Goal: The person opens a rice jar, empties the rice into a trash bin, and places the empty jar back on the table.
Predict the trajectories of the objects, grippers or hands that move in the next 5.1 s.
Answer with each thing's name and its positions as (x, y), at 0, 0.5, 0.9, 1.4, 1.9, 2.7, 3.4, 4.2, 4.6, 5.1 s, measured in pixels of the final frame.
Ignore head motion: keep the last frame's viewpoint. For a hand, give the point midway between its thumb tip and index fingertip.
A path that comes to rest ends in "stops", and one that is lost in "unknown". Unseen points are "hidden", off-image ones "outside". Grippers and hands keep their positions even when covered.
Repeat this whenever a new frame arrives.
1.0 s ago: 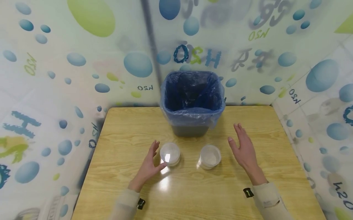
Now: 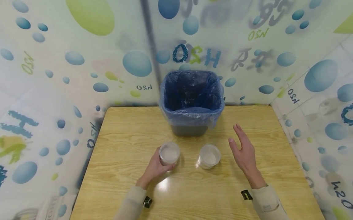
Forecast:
clear plastic rice jar: (169, 156) (171, 157) (177, 158) (179, 159) (178, 162) (178, 153) (176, 155) (175, 158) (175, 160) (177, 152)
clear round jar lid: (169, 152) (172, 153) (180, 154) (183, 156) (184, 158) (185, 149) (180, 153) (180, 155) (180, 156) (184, 146)
left hand: (168, 156) (170, 157) (177, 159) (181, 160) (182, 162) (177, 151) (176, 153) (178, 155) (178, 156) (176, 150)
right hand: (230, 132) (220, 137) (183, 151) (169, 155) (171, 157) (176, 144) (172, 145) (173, 151) (173, 155) (177, 144)

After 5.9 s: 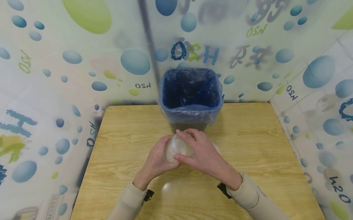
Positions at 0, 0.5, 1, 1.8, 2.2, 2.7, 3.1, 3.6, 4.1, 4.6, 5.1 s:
clear round jar lid: (181, 145) (183, 151) (181, 148) (183, 153) (183, 152) (183, 150) (184, 153) (184, 147) (184, 151) (185, 154) (187, 146)
left hand: (174, 150) (175, 155) (175, 152) (177, 156) (178, 156) (176, 153) (176, 155) (176, 152) (176, 154) (176, 156) (178, 151)
right hand: (173, 144) (172, 154) (172, 143) (171, 156) (172, 156) (175, 147) (175, 154) (178, 142) (177, 148) (175, 153) (180, 141)

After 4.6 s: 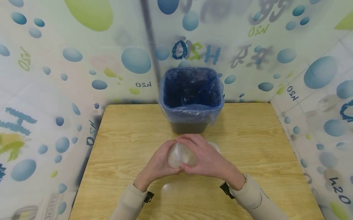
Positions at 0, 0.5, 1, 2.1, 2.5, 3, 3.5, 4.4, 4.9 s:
clear round jar lid: (186, 154) (187, 146) (187, 148) (188, 147) (188, 148) (188, 152) stops
right hand: (176, 153) (181, 141) (178, 145) (181, 142) (179, 146) (179, 152) (181, 146) (181, 148) (181, 149)

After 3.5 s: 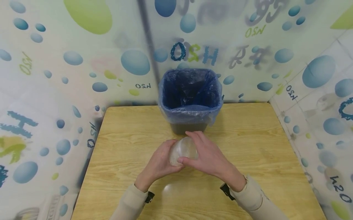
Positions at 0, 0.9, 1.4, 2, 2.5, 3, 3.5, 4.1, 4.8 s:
right hand: (180, 146) (180, 148) (181, 149) (180, 145) (180, 149) (179, 148) (180, 150) (180, 149) (179, 155)

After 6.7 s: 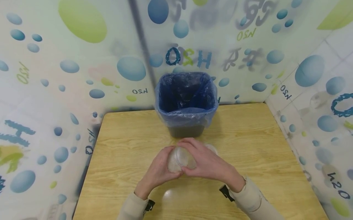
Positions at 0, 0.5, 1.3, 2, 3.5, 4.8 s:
clear plastic rice jar: (177, 161) (177, 159) (177, 157) (174, 156) (163, 149) (151, 91)
clear round jar lid: (186, 157) (187, 154) (192, 154) (234, 142) (230, 155) (229, 156)
left hand: (176, 160) (176, 159) (175, 159) (170, 158) (160, 150) (145, 93)
right hand: (177, 158) (177, 152) (182, 153) (235, 140) (233, 146) (236, 148)

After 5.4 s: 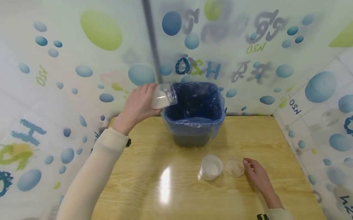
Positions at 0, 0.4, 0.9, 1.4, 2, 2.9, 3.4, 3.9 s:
clear plastic rice jar: (163, 97) (163, 96) (164, 97) (166, 97) (169, 98) (169, 98) (172, 99) (175, 99)
left hand: (156, 98) (156, 96) (157, 97) (157, 96) (160, 97) (160, 97) (163, 96) (165, 93)

